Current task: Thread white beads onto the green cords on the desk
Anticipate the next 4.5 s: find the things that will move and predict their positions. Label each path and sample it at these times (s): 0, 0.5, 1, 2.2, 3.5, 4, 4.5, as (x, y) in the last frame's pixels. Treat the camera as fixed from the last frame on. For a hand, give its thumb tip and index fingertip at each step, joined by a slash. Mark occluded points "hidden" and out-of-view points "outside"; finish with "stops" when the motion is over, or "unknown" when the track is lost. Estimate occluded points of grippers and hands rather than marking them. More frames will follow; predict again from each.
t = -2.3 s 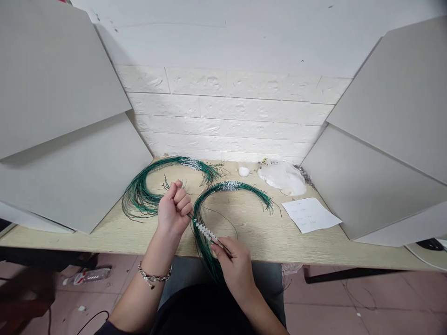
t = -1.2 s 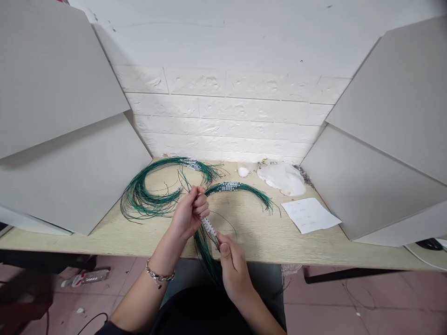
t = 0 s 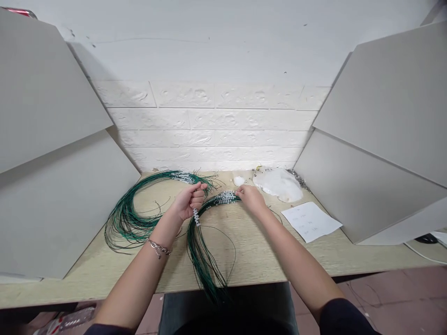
small bunch of green cords with white beads: (196, 217) (198, 221) (199, 223) (202, 223) (167, 190) (172, 187) (169, 190)
left hand: (200, 184)/(203, 187) (209, 186)/(215, 188) (211, 187)/(217, 192) (211, 185)/(218, 189) (128, 147)/(137, 164) (145, 166)/(153, 174) (152, 170)/(152, 179)
right hand: (238, 193)/(239, 194) (237, 187)/(234, 185) (236, 188)/(234, 187) (221, 204)/(214, 204) (215, 203)/(212, 207) (233, 223)/(230, 232) (227, 216)/(213, 249)

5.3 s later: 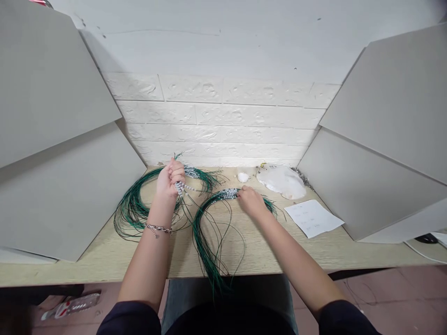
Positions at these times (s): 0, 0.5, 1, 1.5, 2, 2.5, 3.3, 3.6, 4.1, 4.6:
small bunch of green cords with white beads: (180, 189) (193, 198) (196, 201) (196, 200) (199, 200) (210, 209) (214, 210) (213, 206) (207, 195) (188, 180)
left hand: (175, 159)/(170, 169) (196, 166)/(191, 174) (201, 169)/(198, 176) (199, 168)/(196, 174) (202, 169)/(200, 175) (225, 176)/(228, 180) (232, 179)/(231, 183) (220, 167)/(221, 180) (199, 137)/(202, 157) (160, 102)/(169, 133)
right hand: (240, 196)/(239, 199) (241, 192)/(237, 192) (241, 188)/(237, 186) (239, 190)/(236, 189) (248, 181)/(246, 180) (236, 192)/(237, 176) (231, 198)/(220, 191) (226, 194)/(220, 188) (225, 190)/(212, 196) (225, 193)/(220, 217)

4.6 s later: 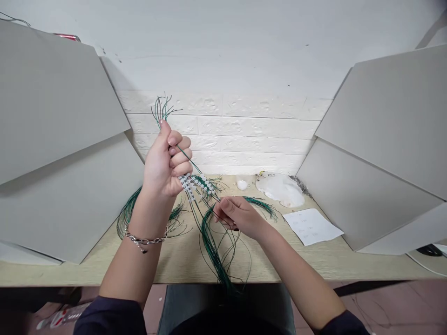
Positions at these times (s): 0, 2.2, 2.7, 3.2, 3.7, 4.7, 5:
small bunch of green cords with white beads: (188, 187) hidden hidden (179, 247) (200, 213) stops
right hand: (220, 199)/(216, 221) (211, 263)/(211, 277) outside unknown

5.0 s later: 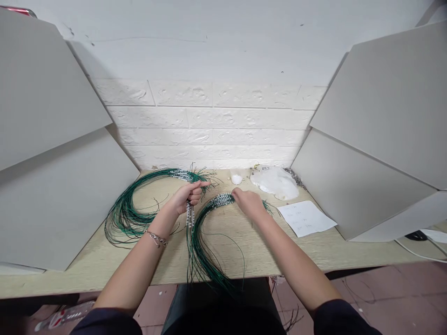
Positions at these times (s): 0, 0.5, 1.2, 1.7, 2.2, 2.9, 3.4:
small bunch of green cords with white beads: (190, 215) (197, 219) (200, 224) (186, 205) (177, 198) (177, 198) (170, 170)
curved bundle of green cords with white beads: (223, 199) (223, 199) (223, 199) (223, 199) (223, 199) (223, 199) (216, 207)
left hand: (201, 182)/(209, 184) (207, 184)/(215, 185) (216, 187)/(217, 196) (174, 166)/(175, 180) (158, 169)/(162, 180) (157, 169)/(161, 178) (142, 136)/(149, 147)
right hand: (234, 194)/(235, 195) (238, 183)/(239, 184) (211, 206)/(210, 205) (206, 207)/(205, 215) (247, 253)/(245, 267) (255, 295)/(257, 312) (262, 287)/(266, 303)

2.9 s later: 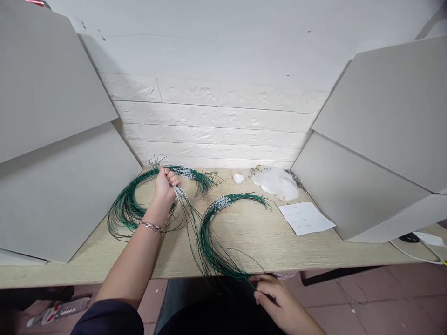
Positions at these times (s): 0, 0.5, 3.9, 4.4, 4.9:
small bunch of green cords with white beads: (180, 195) (176, 166) hidden (152, 118) (153, 221)
left hand: (162, 165)/(166, 174) (150, 131)/(157, 142) unknown
right hand: (256, 290)/(257, 306) (262, 283)/(266, 298) (383, 223)/(295, 199) unknown

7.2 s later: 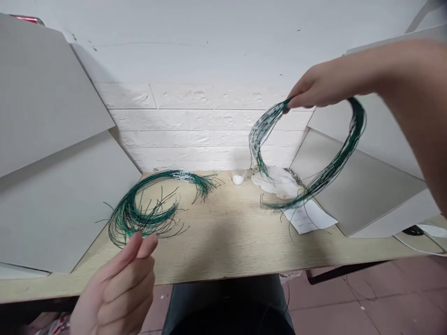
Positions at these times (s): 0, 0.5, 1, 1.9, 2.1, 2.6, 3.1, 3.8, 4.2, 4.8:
small bunch of green cords with white beads: (129, 223) (103, 238) (124, 237) (198, 215) (196, 215) (202, 219) (204, 221) (201, 214) stops
curved bundle of green cords with white beads: hidden (280, 156) (233, 234) stops
single green cord with white beads: hidden hidden (220, 236) (223, 243) (222, 241) (222, 207) (214, 214) (213, 202) stops
left hand: (134, 245)/(139, 241) (120, 261)/(124, 237) (130, 255)/(126, 261) (200, 180)/(209, 176) (198, 180)/(207, 176) (203, 178)/(210, 186) (214, 182)/(218, 189) (195, 176)/(197, 184) stops

